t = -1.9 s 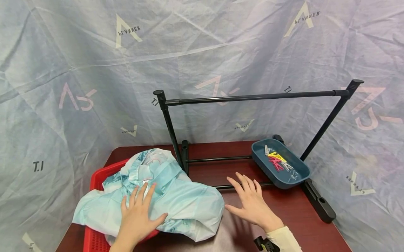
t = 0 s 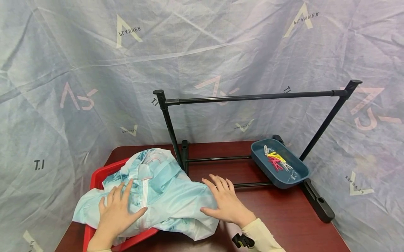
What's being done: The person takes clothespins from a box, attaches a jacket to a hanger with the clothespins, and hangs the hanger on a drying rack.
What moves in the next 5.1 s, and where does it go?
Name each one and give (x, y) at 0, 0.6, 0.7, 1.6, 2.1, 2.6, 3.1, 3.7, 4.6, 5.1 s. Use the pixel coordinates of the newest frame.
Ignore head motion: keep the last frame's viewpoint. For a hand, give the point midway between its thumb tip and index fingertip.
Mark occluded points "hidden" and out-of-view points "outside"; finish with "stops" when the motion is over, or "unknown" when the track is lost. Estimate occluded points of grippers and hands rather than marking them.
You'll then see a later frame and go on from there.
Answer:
left hand: (139, 195) (135, 195) (134, 195) (128, 198) unknown
right hand: (202, 195) (198, 198) (198, 198) (195, 203) (194, 203) (193, 202) stops

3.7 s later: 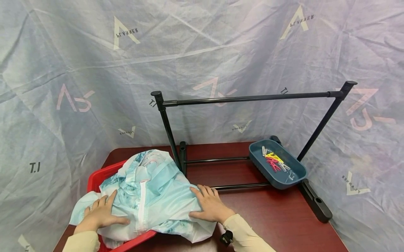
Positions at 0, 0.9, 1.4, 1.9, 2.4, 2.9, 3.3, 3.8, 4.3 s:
left hand: (121, 207) (122, 207) (122, 208) (121, 208) (121, 207) (122, 205) (122, 204) (122, 201) (123, 197)
right hand: (191, 201) (191, 200) (191, 201) (192, 200) (194, 199) (195, 197) (196, 194) (198, 192) (199, 191)

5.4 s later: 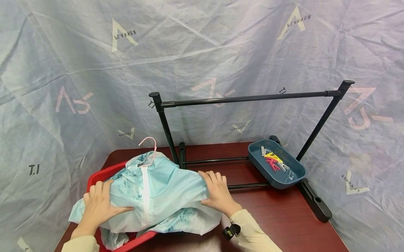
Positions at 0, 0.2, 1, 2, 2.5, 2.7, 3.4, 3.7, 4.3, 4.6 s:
right hand: (200, 187) (201, 186) (201, 186) (204, 185) (201, 186) (200, 188) (200, 183) (203, 177) (205, 174) (205, 174)

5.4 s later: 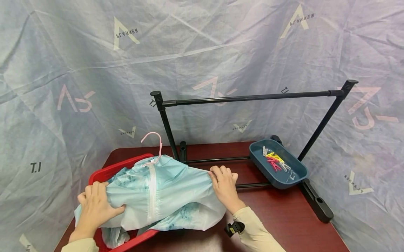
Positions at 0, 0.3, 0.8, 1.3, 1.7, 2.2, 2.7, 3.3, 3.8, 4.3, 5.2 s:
left hand: (116, 197) (116, 197) (114, 197) (113, 194) (111, 193) (110, 191) stops
right hand: (209, 173) (209, 173) (211, 172) (212, 172) (212, 172) (213, 173) (212, 173) (212, 173) (210, 174) (210, 174) (217, 176)

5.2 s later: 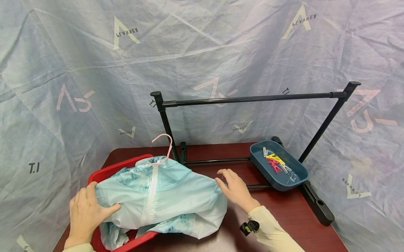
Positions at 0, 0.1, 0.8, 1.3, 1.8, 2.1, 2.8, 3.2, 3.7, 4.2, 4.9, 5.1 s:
right hand: (217, 178) (218, 178) (226, 180) (232, 182) (239, 181) (241, 178) (247, 172) (252, 170) (256, 168) (259, 167) (263, 164) (264, 163)

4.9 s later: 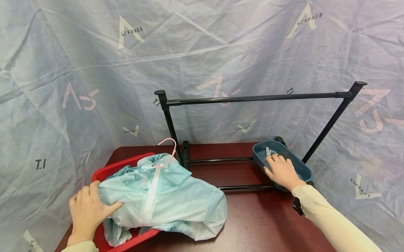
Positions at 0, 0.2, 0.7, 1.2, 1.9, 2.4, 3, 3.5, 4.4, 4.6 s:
right hand: (266, 164) (267, 164) (269, 165) (273, 164) (277, 164) (282, 164) (286, 163) stops

